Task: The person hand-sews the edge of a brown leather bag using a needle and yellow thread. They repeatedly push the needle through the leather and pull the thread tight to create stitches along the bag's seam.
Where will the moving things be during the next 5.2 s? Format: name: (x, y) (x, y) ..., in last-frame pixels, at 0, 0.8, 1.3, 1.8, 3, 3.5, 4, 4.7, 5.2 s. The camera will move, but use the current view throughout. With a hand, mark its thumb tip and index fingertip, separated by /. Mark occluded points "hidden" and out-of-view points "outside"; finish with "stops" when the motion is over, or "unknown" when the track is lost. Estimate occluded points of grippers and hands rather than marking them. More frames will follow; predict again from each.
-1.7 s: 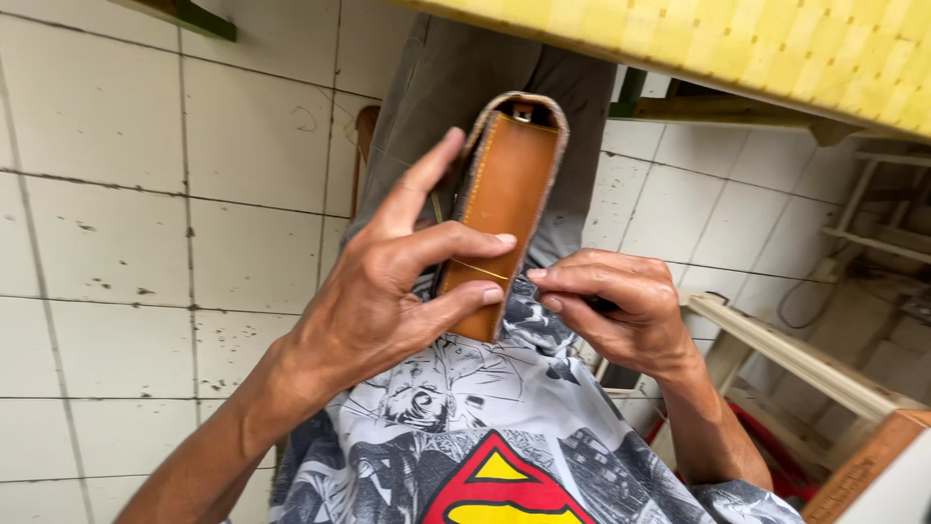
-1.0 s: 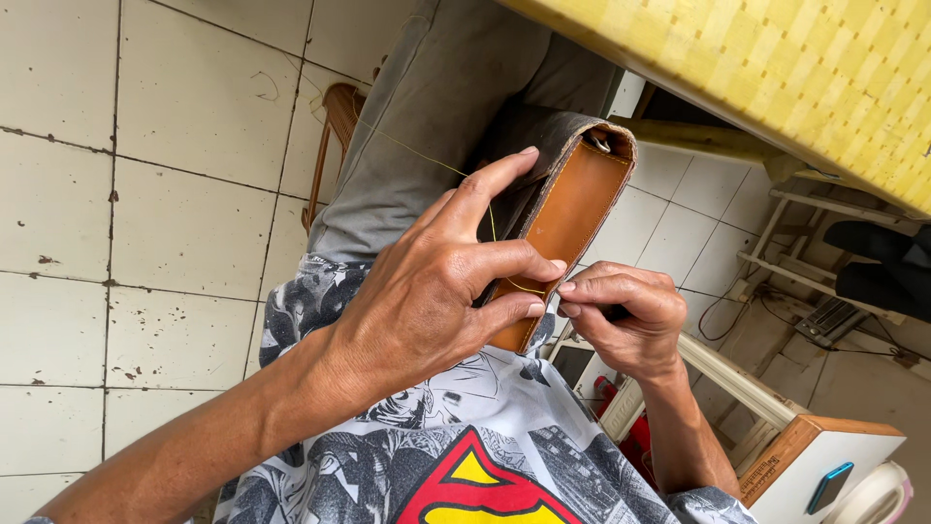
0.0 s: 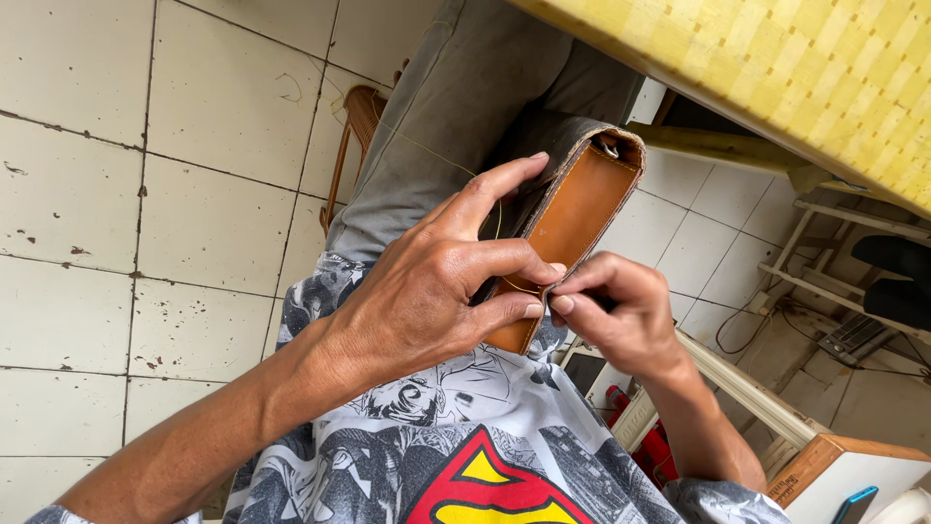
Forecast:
brown leather bag: (564, 226) (485, 202) (498, 193) (496, 204) (484, 181) stops
sewing awl needle: (575, 295) (503, 270) (492, 265) (493, 275) (475, 244) (462, 268) (510, 265) (493, 251) (486, 263)
yellow thread: (521, 287) (417, 284) (464, 254) (458, 270) (421, 227) (415, 237) stops
left hand: (544, 306)/(553, 277) (378, 311)/(372, 323) (468, 261)/(474, 246) (463, 276)/(465, 265) (396, 209)/(412, 207) (392, 214)/(405, 209) (377, 206)/(387, 203) stops
right hand: (561, 299)/(562, 295) (485, 283)/(502, 265) (488, 276)/(502, 268) (488, 284)/(500, 267) (471, 238)/(459, 239) (475, 272)/(474, 273) (505, 265)/(506, 265) (497, 252)/(498, 256) (473, 254)/(474, 261)

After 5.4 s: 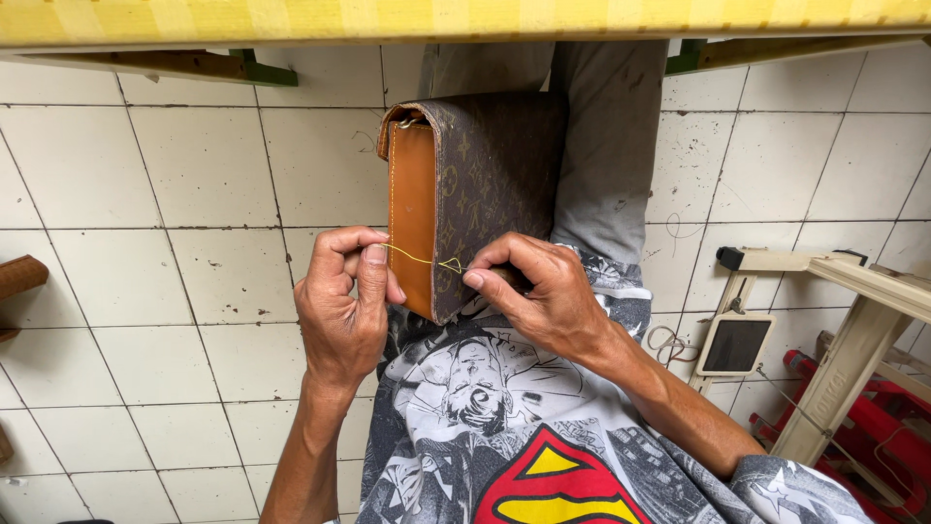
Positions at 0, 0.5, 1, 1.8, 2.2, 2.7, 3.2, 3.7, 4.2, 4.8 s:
brown leather bag: (471, 196) (471, 196) (611, 168) (461, 207) (456, 196) (452, 194) (444, 187) stops
sewing awl needle: (487, 272) (497, 279) (745, 221) (565, 248) (461, 263) (447, 254) (422, 245) (589, 240) (717, 236) (395, 256)
yellow thread: (426, 261) (428, 262) (516, 249) (414, 270) (414, 266) (366, 275) (347, 244) (515, 327) stops
left hand: (374, 246)/(385, 240) (375, 247)/(386, 241) (360, 249)/(362, 220) (411, 302)/(392, 242) (383, 282)/(382, 273) (276, 293)/(296, 307) (351, 246)/(351, 244) (298, 251)/(274, 231) (376, 271)/(361, 222) (379, 273)/(366, 224)
right hand: (471, 270)/(475, 272) (480, 275)/(484, 279) (794, 175)/(803, 182) unknown

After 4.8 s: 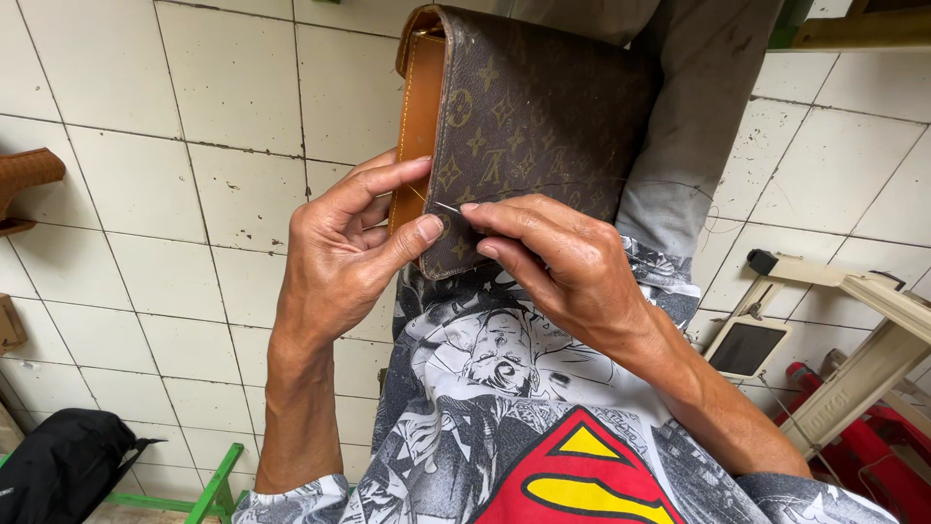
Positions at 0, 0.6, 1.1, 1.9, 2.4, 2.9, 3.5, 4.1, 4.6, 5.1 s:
brown leather bag: (521, 134) (522, 153) (657, 206) (672, 217) (667, 231) (589, 248) (549, 185) (535, 153) stops
sewing awl needle: (457, 211) (494, 230) (722, 300) (732, 311) (718, 316) (652, 318) (600, 250) (563, 226) (539, 228) (544, 202)
yellow thread: (416, 192) (416, 192) (416, 192) (416, 192) (416, 192) (581, 293) (527, 248) (513, 243) (474, 250) (466, 233)
left hand: (434, 227)/(426, 169) (455, 238)/(465, 187) (641, 308)/(651, 266) (662, 319)/(667, 293) (642, 333)/(650, 308) (593, 347)/(593, 311) (481, 275)/(491, 259) (524, 245)/(533, 226) (494, 230)/(507, 236) (477, 223)/(495, 227)
right hand: (483, 249)/(470, 213) (528, 262)/(511, 228) (714, 311)/(694, 282) (711, 312)/(706, 300) (695, 313)/(696, 303) (634, 325)/(638, 313) (606, 268)/(608, 262) (562, 240)/(574, 238) (542, 239)/(558, 234) (549, 211)/(550, 214)

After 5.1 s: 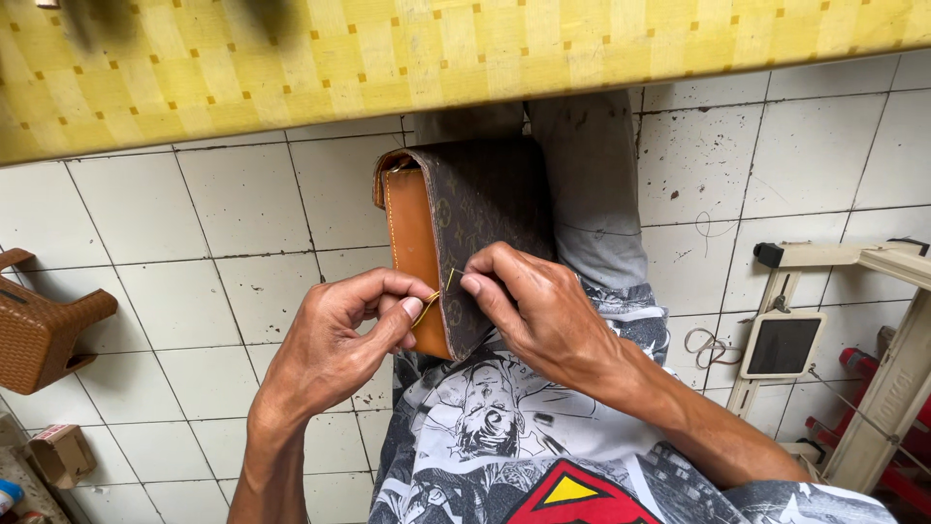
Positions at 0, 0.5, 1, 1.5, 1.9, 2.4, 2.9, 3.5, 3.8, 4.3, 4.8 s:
brown leather bag: (460, 233) (448, 216) (448, 216) (448, 216) (448, 216) (448, 216) (448, 216) (448, 216) (448, 216) (438, 208) (436, 213)
sewing awl needle: (465, 274) (531, 229) (474, 253) (475, 262) (441, 268) (445, 276) (534, 264) (469, 263) (440, 263) (452, 254) (438, 267)
yellow thread: (432, 301) (474, 251) (414, 263) (405, 264) (400, 266) (401, 266) (393, 267) (379, 271) (386, 271) (367, 263) (363, 267)
left hand: (416, 301)/(434, 300) (397, 282)/(421, 287) (339, 274)/(354, 269) (340, 276)/(352, 271) (344, 277)/(356, 273) (345, 279)/(358, 274) (314, 292)/(328, 290) (274, 276)/(286, 283) (340, 268)/(348, 261) (374, 260)/(370, 279) (343, 266)/(337, 274)
right hand: (468, 281)/(475, 281) (535, 233)/(526, 243) (476, 251)/(466, 255) (482, 264)/(482, 263) (445, 265)/(443, 267) (443, 273)/(440, 275) (557, 252)/(556, 251) (499, 273)/(510, 232) (434, 262)/(445, 256) (429, 251)/(429, 252) (419, 264)/(416, 253)

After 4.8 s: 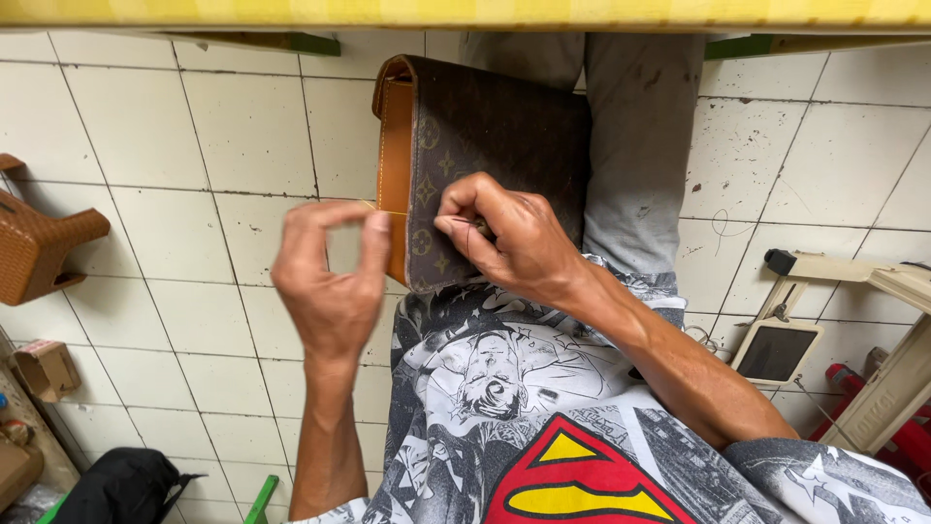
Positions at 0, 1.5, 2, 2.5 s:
brown leather bag: (477, 163) (486, 187) (482, 195) (597, 227)
sewing awl needle: (471, 224) (418, 249) (434, 259) (668, 312)
left hand: (368, 208)/(361, 216) (409, 261)/(403, 198) (414, 271)/(417, 214) (580, 327)/(582, 267)
right hand: (450, 218)/(449, 205) (444, 273)/(426, 245) (461, 284)/(441, 258) (656, 330)/(648, 302)

